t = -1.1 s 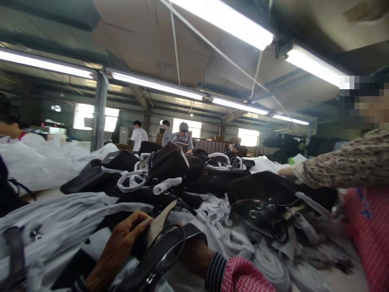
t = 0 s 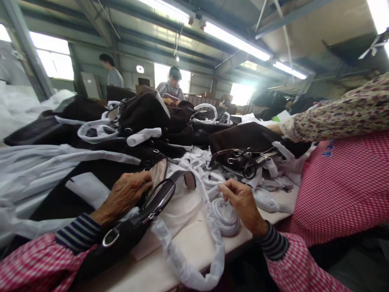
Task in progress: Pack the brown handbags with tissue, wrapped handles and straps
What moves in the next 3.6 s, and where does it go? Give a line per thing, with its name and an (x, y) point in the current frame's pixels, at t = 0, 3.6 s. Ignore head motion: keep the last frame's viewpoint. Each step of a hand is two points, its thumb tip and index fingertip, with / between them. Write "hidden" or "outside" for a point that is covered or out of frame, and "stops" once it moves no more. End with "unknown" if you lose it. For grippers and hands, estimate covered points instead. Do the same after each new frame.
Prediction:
dark brown handbag with beige lining: (135, 221) (140, 212)
coiled strap wrapped in white tissue: (225, 217) (240, 226)
left hand: (152, 181)/(149, 188) (143, 179)/(142, 185)
right hand: (220, 185)/(222, 194) (250, 219)/(248, 219)

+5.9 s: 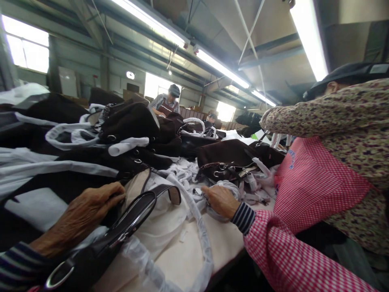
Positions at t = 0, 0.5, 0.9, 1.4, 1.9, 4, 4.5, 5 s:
dark brown handbag with beige lining: (115, 234) (113, 235) (110, 237) (115, 236) (116, 239) hidden (131, 217) (117, 232)
coiled strap wrapped in white tissue: (225, 200) (222, 202) (219, 209) (177, 207) (176, 209) hidden (169, 220) (164, 220)
right hand: (210, 197)/(204, 195) (210, 199)/(206, 200) (205, 193)/(209, 199) (141, 200)/(147, 199) (142, 203)/(145, 200) unknown

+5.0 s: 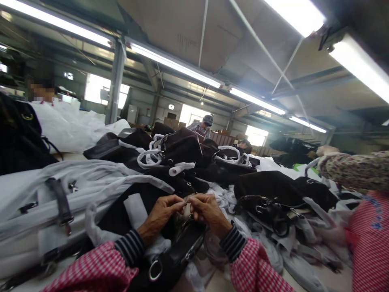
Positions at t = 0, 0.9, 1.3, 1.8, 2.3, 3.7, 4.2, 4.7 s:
dark brown handbag with beige lining: (177, 245) (189, 221) (188, 227) (186, 234) (184, 241) hidden (147, 238) (159, 253)
coiled strap wrapped in white tissue: (215, 246) hidden hidden hidden hidden (224, 278) (185, 269) (218, 278)

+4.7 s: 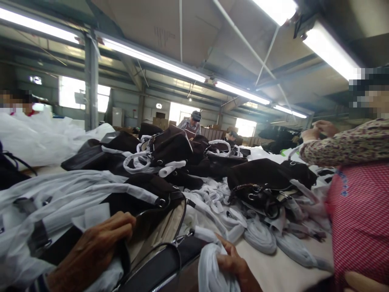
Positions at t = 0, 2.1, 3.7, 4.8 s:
dark brown handbag with beige lining: (155, 255) (92, 251) hidden (139, 287)
coiled strap wrapped in white tissue: (215, 270) (143, 282) (173, 255) (199, 233)
left hand: (117, 236)/(124, 247) (61, 213)/(65, 219) unknown
right hand: (221, 254)/(208, 241) (172, 279)/(171, 282) (188, 233)/(194, 245) outside

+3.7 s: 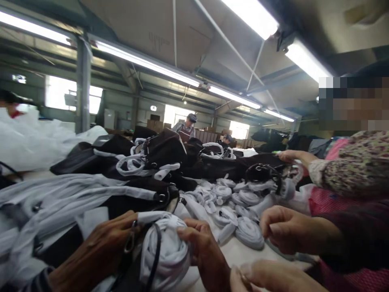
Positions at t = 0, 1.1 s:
coiled strap wrapped in white tissue: (165, 253) (190, 232)
right hand: (179, 232)/(185, 243) outside

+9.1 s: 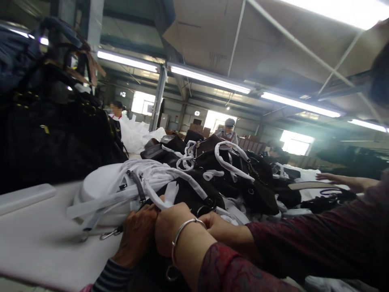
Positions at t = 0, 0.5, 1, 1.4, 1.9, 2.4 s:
dark brown handbag with beige lining: (182, 213) (186, 213) (191, 213) (182, 218) (184, 219) (179, 226)

